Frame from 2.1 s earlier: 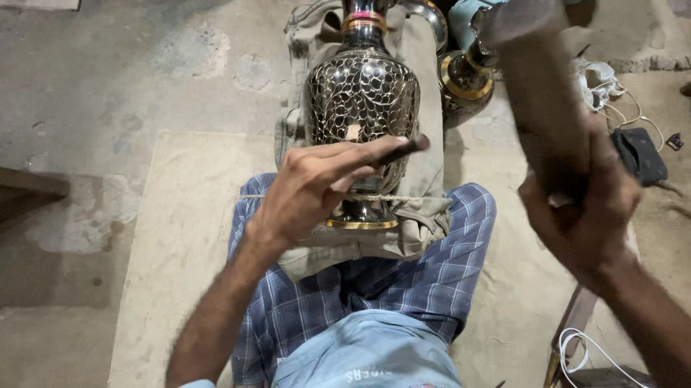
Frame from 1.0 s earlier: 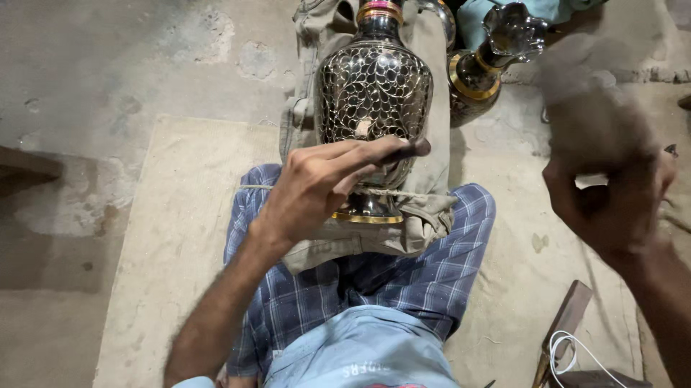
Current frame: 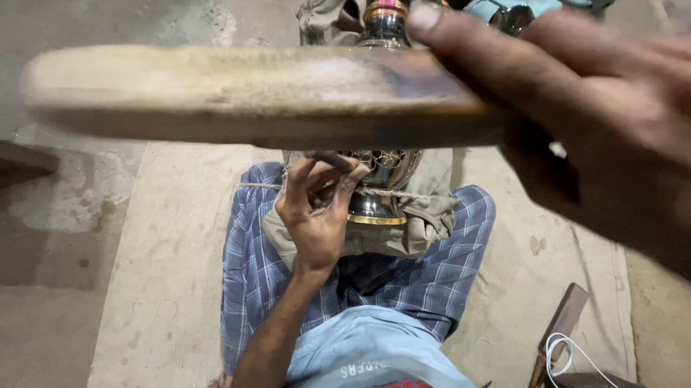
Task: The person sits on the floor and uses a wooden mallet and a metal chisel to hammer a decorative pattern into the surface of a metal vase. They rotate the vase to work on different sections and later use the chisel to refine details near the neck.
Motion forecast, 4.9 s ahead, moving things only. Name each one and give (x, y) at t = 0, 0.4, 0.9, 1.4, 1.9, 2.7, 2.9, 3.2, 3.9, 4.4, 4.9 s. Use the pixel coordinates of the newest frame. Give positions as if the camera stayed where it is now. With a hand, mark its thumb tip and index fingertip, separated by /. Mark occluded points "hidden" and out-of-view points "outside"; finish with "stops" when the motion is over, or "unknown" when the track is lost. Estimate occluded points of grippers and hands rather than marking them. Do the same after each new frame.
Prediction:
wooden mallet stick: (345, 97) (446, 116) (506, 72) (490, 53) (497, 86) (566, 74) (533, 148) (617, 186) (508, 146) (465, 88) (418, 128)
metal chisel: (337, 161) (337, 154) (374, 130) (378, 134) (385, 147) (391, 155) (398, 160) (415, 178) (349, 137) (348, 147) hidden
left hand: (357, 177)/(327, 149) (358, 172)/(329, 141) (369, 160)/(362, 120) (369, 159)/(368, 123) (374, 166)/(381, 135) (373, 171)/(383, 143) (373, 172)/(388, 148) (380, 180)/(413, 160) (360, 163)/(343, 124) (358, 165)/(343, 129) (347, 174)/(326, 145)
right hand: (508, 111)/(437, 50) (548, 125)/(487, 71) (576, 139)/(569, 56) (562, 132)/(552, 56) (570, 143)/(587, 61) (541, 158)/(555, 122) (544, 168)/(577, 115) (543, 185)/(575, 157) (536, 184)/(549, 134) (572, 120)/(551, 39) (513, 115)/(447, 89)

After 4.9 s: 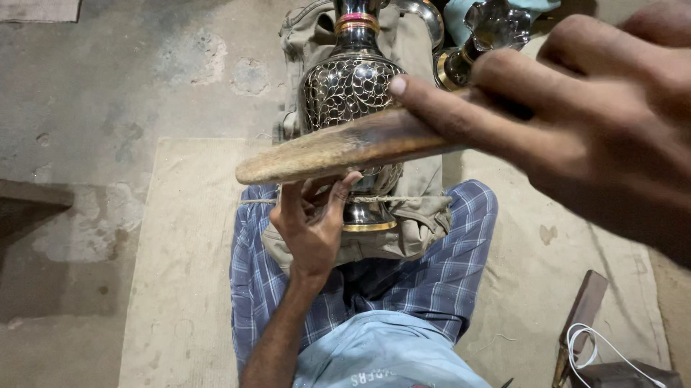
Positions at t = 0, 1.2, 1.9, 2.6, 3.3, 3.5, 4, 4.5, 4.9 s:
wooden mallet stick: (394, 135) (376, 124) (578, 152) (486, 151) (418, 146) (402, 150) (425, 117) (380, 126) (447, 142)
metal chisel: hidden hidden (401, 162) (336, 156) (333, 164) (332, 165) (331, 170) (359, 174) (383, 176)
left hand: (342, 183)/(318, 157) (349, 175)/(336, 156) (370, 177)/(392, 151) (344, 182)/(327, 142) (336, 188)/(326, 168) (337, 191)/(321, 176) (344, 183)/(321, 160) (345, 187)/(334, 177) (355, 186)/(358, 172)
right hand: (487, 112)/(415, 95) (497, 126)/(448, 58) (527, 164)/(551, 137) (523, 190)/(526, 141) (515, 139)/(458, 103) (494, 147)/(439, 98) (535, 141)/(487, 73) (518, 139)/(471, 69) (541, 155)/(519, 100)

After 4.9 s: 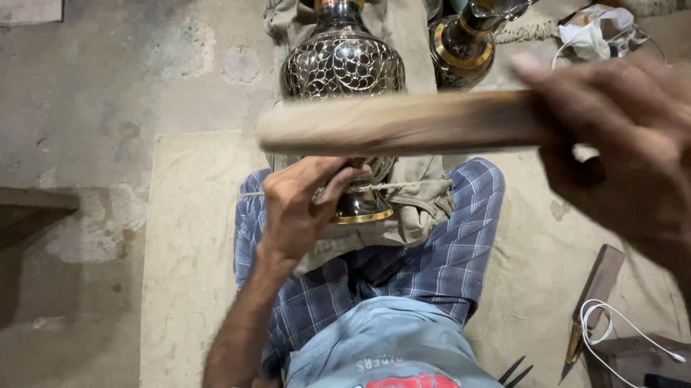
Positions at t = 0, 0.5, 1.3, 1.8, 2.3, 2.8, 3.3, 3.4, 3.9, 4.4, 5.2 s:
wooden mallet stick: (443, 122) (593, 177) (470, 131) (440, 103) (323, 136) (333, 226) (435, 95) (414, 92) (384, 143) (381, 139) (441, 114)
metal chisel: (380, 162) (412, 164) (355, 143) (356, 147) (332, 164) (314, 178) (317, 154) (314, 156) hidden hidden (373, 145)
left hand: (352, 173)/(354, 159) (357, 170)/(402, 151) (350, 163)/(347, 127) (349, 167)/(349, 136) (335, 177)/(329, 158) (338, 190)/(321, 183) (342, 163)/(305, 138) (343, 166)/(299, 140) (342, 176)/(322, 162) (341, 176)/(319, 163) (363, 168)/(366, 133)
right hand: (545, 130)/(519, 72) (532, 175)/(561, 155) (503, 177)/(515, 127) (565, 127)/(542, 67) (503, 141)/(445, 82) (462, 183)/(403, 134) (534, 104)/(467, 63) (525, 108)/(463, 59) (490, 118)/(407, 103) (501, 136)/(447, 88) (533, 134)/(516, 95)

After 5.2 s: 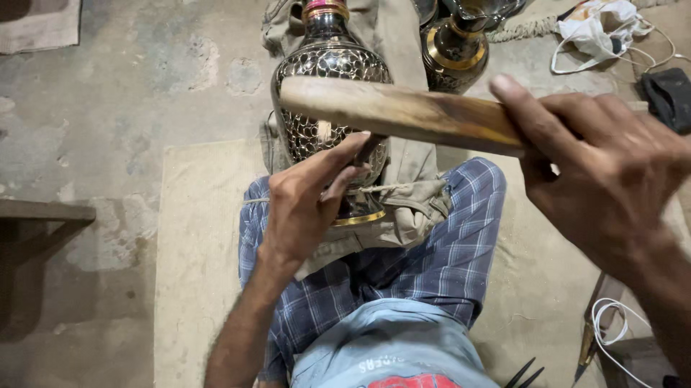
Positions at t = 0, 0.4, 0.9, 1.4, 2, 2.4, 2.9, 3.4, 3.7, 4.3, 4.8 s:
wooden mallet stick: (432, 116) (491, 162) (480, 144) (429, 92) (449, 94) (460, 48) (419, 79) (280, 145) (303, 143) (303, 168) (312, 159)
metal chisel: (367, 149) (413, 160) (298, 111) (251, 86) (240, 101) (299, 161) (301, 169) hidden hidden hidden hidden
engraved black metal vase: (333, 127) (333, 127) (333, 127) (341, 105) (316, 94) stops
left hand: (359, 172)/(359, 138) (363, 173)/(402, 152) (314, 132)/(302, 117) (270, 92)/(245, 79) (266, 103)/(239, 94) (329, 169)/(291, 147) (338, 168)/(302, 163) (341, 171)/(312, 166) (335, 178)/(299, 169) (339, 181)/(311, 170) (335, 177)/(305, 165)
right hand: (525, 132)/(503, 95) (498, 187)/(514, 157) (473, 204)/(477, 164) (422, 141)/(412, 104) (453, 163)/(435, 83) (485, 139)/(489, 69) (511, 94)/(439, 51) (387, 116)/(290, 105) (374, 123)/(295, 114) (396, 131)/(306, 137) (397, 125)/(302, 132)

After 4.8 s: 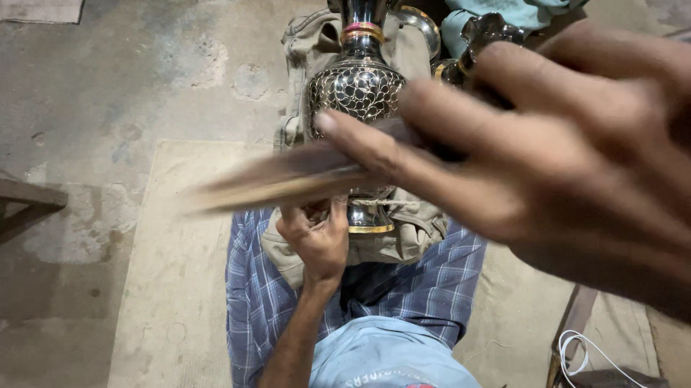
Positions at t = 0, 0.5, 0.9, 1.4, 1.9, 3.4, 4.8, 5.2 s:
wooden mallet stick: (351, 162) (388, 157) (390, 157) (415, 161) (451, 184) (403, 133) (407, 121) (346, 133)
left hand: (338, 189)/(311, 174) (344, 190)/(318, 172) (348, 194)/(326, 172) (344, 200)/(324, 178) (346, 208)/(322, 186) (346, 186)/(331, 162) (353, 184)/(322, 160) (344, 186)/(320, 159)
right hand: (434, 141)/(348, 135) (485, 139)/(387, 138) (497, 160)/(418, 130) (506, 165)/(420, 140) (516, 189)/(450, 167) (513, 133)/(450, 90) (517, 140)/(467, 74) (478, 146)/(422, 82)

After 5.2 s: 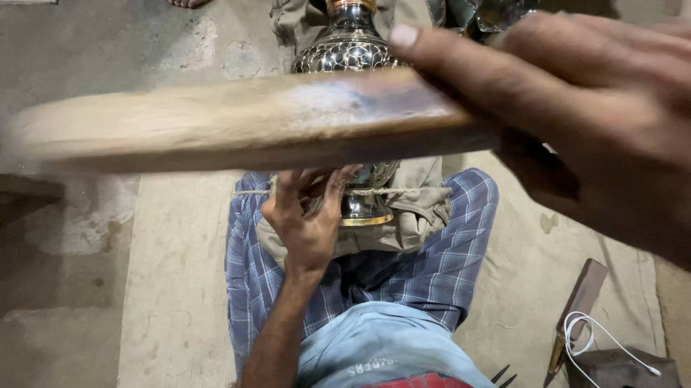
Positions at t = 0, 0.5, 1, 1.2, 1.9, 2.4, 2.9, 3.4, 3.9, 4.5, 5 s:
wooden mallet stick: (335, 119) (391, 111) (458, 122) (571, 102) (437, 97) (377, 163) (423, 112) (426, 122) (449, 124) (551, 145) (602, 210)
metal chisel: (333, 157) (347, 155) (378, 147) (398, 152) (354, 155) (347, 158) (341, 162) (349, 161) (365, 155) (381, 154) (425, 175)
left hand: (341, 172)/(312, 145) (352, 170)/(335, 141) (361, 167)/(369, 138) (367, 168)/(392, 138) (352, 177)/(349, 151) (337, 189)/(321, 178) (351, 173)/(330, 149) (356, 169)/(344, 148) (364, 170)/(362, 137) (366, 176)/(373, 141) (359, 168)/(415, 159)
right hand: (481, 129)/(416, 59) (523, 124)/(470, 55) (532, 144)/(512, 96) (522, 156)/(530, 127) (527, 140)/(514, 77) (518, 161)/(457, 104) (556, 127)/(509, 61) (529, 134)/(479, 76) (543, 146)/(526, 82) (534, 168)/(599, 112) (508, 189)/(534, 172)

